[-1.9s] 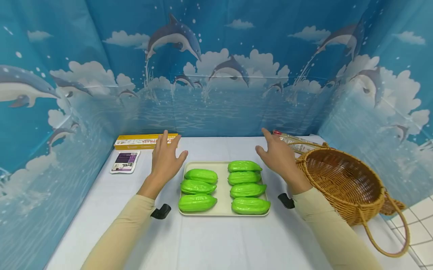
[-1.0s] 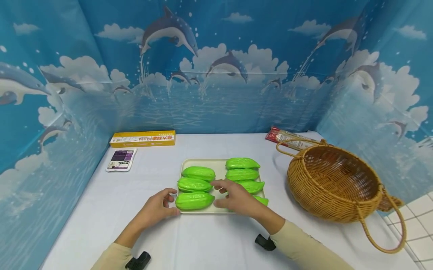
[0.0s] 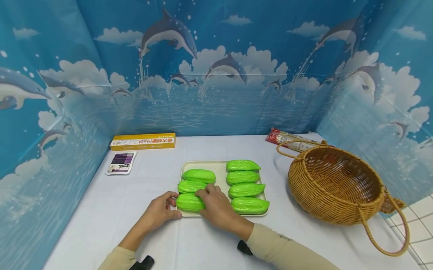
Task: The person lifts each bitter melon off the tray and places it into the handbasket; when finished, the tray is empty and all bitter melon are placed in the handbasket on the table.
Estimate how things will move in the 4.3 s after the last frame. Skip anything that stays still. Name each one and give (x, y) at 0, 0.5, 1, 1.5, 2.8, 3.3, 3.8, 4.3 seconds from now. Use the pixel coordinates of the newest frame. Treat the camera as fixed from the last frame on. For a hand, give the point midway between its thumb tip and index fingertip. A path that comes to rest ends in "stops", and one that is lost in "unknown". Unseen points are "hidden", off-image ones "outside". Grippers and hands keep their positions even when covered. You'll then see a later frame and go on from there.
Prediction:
green bitter melon: (194, 202) (194, 203) (198, 201) (215, 188) (283, 154) (305, 143) (318, 144) (324, 153)
right hand: (205, 203) (206, 204) (210, 201) (225, 190) (295, 153) (317, 142) (330, 142) (331, 148)

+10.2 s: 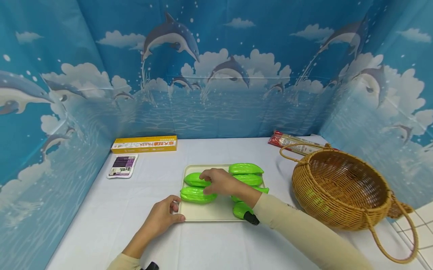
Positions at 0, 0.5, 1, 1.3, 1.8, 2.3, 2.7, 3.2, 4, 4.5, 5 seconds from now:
green bitter melon: (198, 195) (197, 195) (196, 195) (195, 195) (195, 196) (193, 192) (192, 188) (199, 184) (223, 171) (230, 169) (240, 167)
right hand: (208, 185) (206, 188) (205, 193) (204, 195) (204, 195) (200, 192) (197, 187) (205, 182) (228, 167) (234, 165) (244, 162)

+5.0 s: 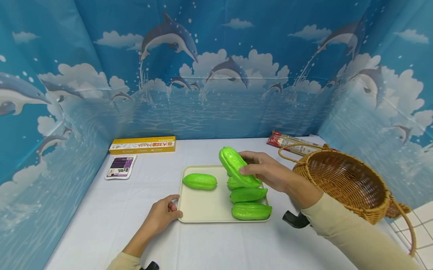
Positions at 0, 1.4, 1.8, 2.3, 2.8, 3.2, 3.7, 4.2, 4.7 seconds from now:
green bitter melon: (239, 168) (277, 152) (294, 152) (315, 144) (330, 144) (336, 151) (338, 167) (338, 177) (334, 181)
right hand: (242, 163) (281, 140) (298, 138) (320, 131) (334, 131) (337, 140) (337, 154) (335, 165) (330, 172)

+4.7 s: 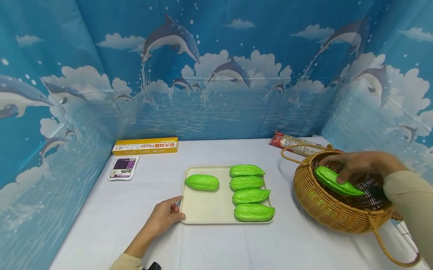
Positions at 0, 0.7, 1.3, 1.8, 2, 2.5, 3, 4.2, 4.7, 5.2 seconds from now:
green bitter melon: (338, 182) (332, 187) (328, 192) stops
right hand: (333, 173) (326, 177) (328, 180) (327, 180) (327, 181) (326, 174) (332, 165) (308, 141) (290, 155) (284, 159)

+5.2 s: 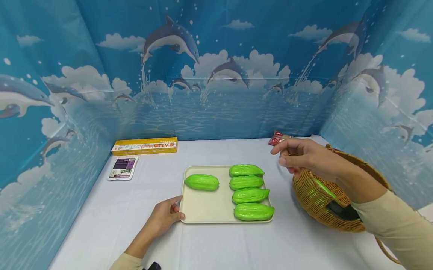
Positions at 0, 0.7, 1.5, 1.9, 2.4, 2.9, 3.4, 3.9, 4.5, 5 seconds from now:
green bitter melon: (202, 182) (202, 182) (202, 182) (202, 182) (202, 182) (202, 182) (202, 182) (202, 182) (200, 173) (205, 168)
right hand: (283, 158) (264, 153) (223, 163) (217, 169) (211, 172) (208, 175) (205, 179) (207, 180) (205, 170) (210, 164)

